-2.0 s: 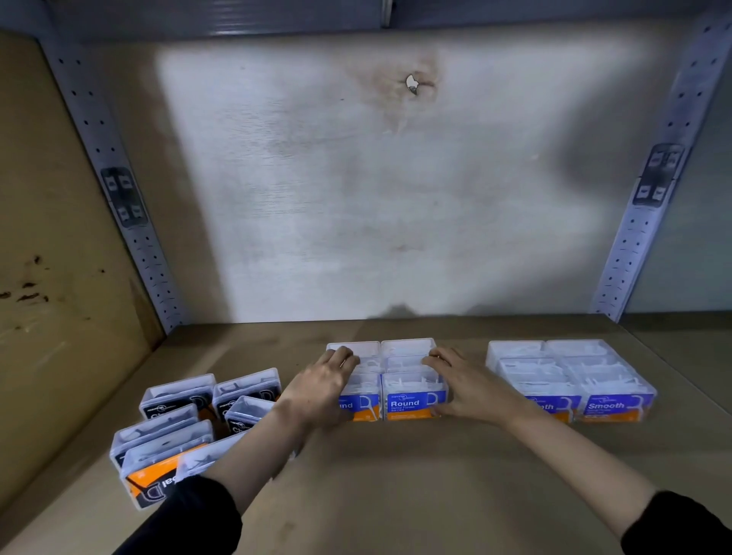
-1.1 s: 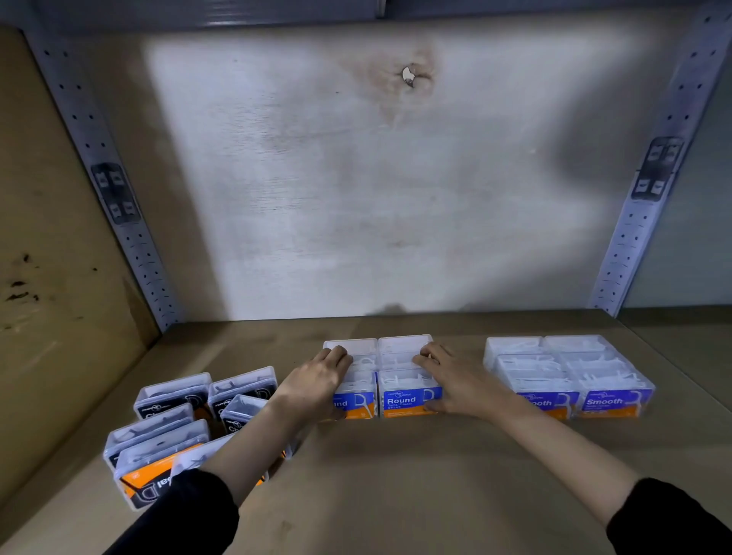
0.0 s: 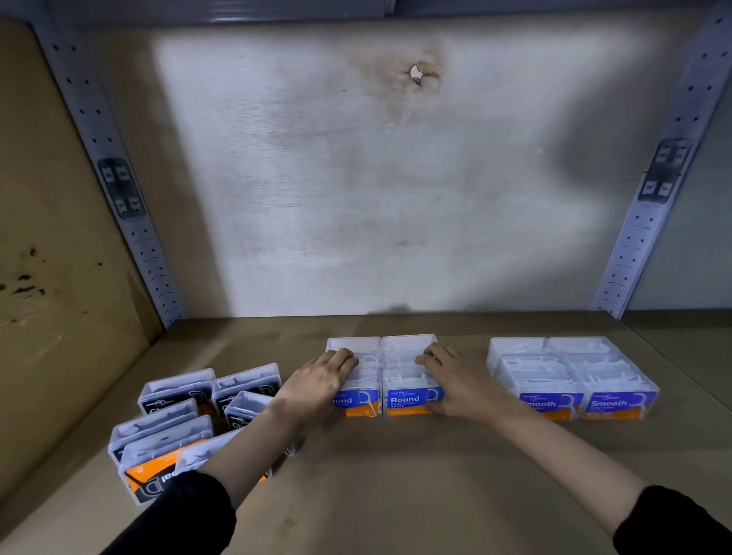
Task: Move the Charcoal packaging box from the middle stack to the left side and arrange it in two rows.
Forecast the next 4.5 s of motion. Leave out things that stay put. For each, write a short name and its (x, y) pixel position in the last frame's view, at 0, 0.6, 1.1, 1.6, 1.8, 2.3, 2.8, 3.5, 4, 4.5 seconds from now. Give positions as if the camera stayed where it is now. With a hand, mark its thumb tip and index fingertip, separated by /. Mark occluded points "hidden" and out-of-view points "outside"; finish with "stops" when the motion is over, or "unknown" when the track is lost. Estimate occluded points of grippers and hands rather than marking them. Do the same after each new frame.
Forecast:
left hand: (350, 445)/(349, 385) (351, 395)/(361, 348) (355, 403)/(361, 377) (379, 492)/(382, 462) (375, 480)/(382, 449) (348, 391)/(360, 371) (345, 388)/(354, 367) (353, 389)/(360, 366) (321, 332)/(324, 317) (318, 336)/(328, 343)
right hand: (417, 396)/(411, 356) (411, 398)/(409, 354) (427, 396)/(427, 379) (436, 467)/(431, 444) (436, 464)/(430, 441) (421, 400)/(413, 381) (431, 381)/(412, 364) (429, 383)/(413, 365) (463, 344)/(449, 332) (445, 344)/(429, 342)

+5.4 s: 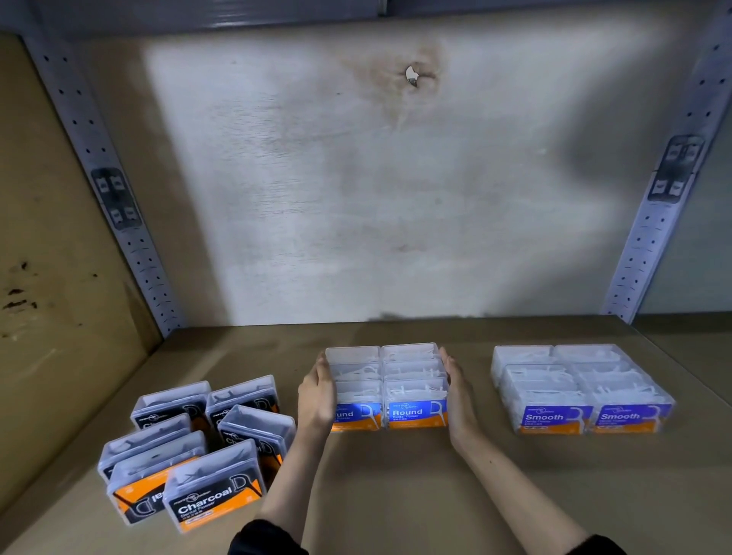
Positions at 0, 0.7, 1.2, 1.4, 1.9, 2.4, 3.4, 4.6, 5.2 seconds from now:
Charcoal floss pick box: (172, 406) (172, 406) (172, 406) (172, 406) (172, 406) (172, 406) (177, 395) (178, 378) (145, 380)
Charcoal floss pick box: (242, 396) (242, 396) (242, 396) (242, 396) (242, 396) (242, 396) (249, 381) (236, 375) (223, 371)
left hand: (320, 351)/(331, 358) (327, 360)/(324, 351) (374, 432)/(373, 419) (377, 495)/(378, 467) (303, 519)/(307, 485) (203, 455)/(214, 434) (170, 399)/(185, 365) (178, 377)/(195, 352) (156, 428)/(167, 418)
right hand: (445, 354)/(426, 354) (444, 352)/(440, 344) (445, 429)/(443, 425) (433, 469)/(431, 454) (344, 470)/(338, 457) (268, 406)/(264, 402) (256, 381)/(252, 354) (254, 369)/(244, 350) (241, 428)/(261, 399)

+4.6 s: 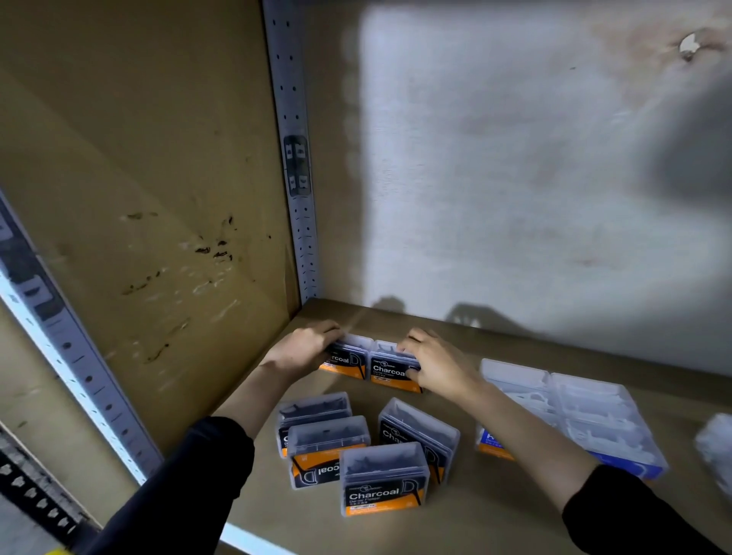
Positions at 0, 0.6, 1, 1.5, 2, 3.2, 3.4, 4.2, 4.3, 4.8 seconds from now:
Charcoal floss pick box: (313, 413) (313, 413) (319, 407) (325, 395) (337, 380) stops
Charcoal floss pick box: (420, 434) (419, 436) (413, 418) (403, 404) (393, 387) (396, 379) stops
Charcoal floss pick box: (326, 452) (326, 452) (326, 452) (326, 452) (326, 452) (323, 456) (323, 451) (323, 431) (337, 417) (301, 428)
Charcoal floss pick box: (384, 479) (384, 479) (384, 479) (384, 479) (384, 479) (383, 480) (383, 478) (407, 447) stops
left hand: (328, 350)/(343, 328) (317, 399)/(322, 390) (318, 392)/(325, 376) (316, 387)/(335, 358) (326, 369)/(350, 347) (330, 441)/(337, 409) (317, 441)/(336, 403) (334, 420)/(346, 386) (331, 417)/(333, 385) (275, 459)/(263, 424)
right hand: (406, 362)/(394, 339) (404, 426)/(416, 397) (411, 413)/(428, 406) (413, 396)/(401, 373) (404, 377)/(391, 361) (379, 466)/(371, 422) (387, 477)/(373, 433) (411, 449)/(407, 420) (413, 450)/(419, 433) (412, 448)/(421, 430)

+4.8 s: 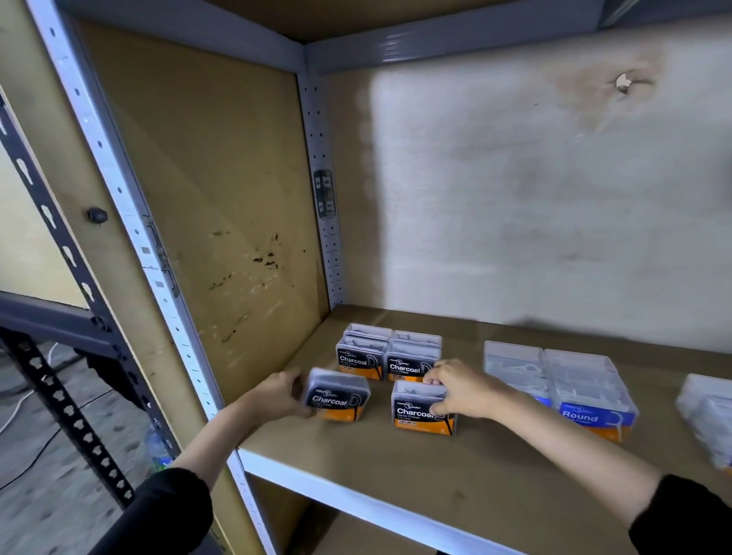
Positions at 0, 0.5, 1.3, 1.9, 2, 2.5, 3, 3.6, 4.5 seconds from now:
Charcoal floss pick box: (361, 358) (361, 358) (361, 358) (361, 358) (361, 358) (361, 358) (364, 339) stops
Charcoal floss pick box: (337, 396) (327, 405) (356, 382) (358, 376) (358, 375) (355, 375) (357, 376) (358, 376) (356, 371)
Charcoal floss pick box: (423, 409) (423, 408) (408, 388) (406, 382) (406, 381) (408, 383) (409, 382) (407, 382) (405, 377)
left hand: (318, 419)/(308, 393) (327, 401)/(342, 368) (347, 379)/(366, 350) (349, 370)/(363, 346) (349, 374)/(363, 348) (316, 329)/(333, 322) (328, 336)/(348, 329) (329, 342)/(347, 334) (354, 361)/(353, 349)
right hand: (426, 407)/(434, 394) (426, 406)/(422, 383) (415, 381)/(408, 362) (412, 373)/(405, 353) (407, 378)/(404, 354) (459, 337)/(454, 326) (443, 346)/(425, 345) (454, 357)/(440, 345) (405, 362)/(407, 355)

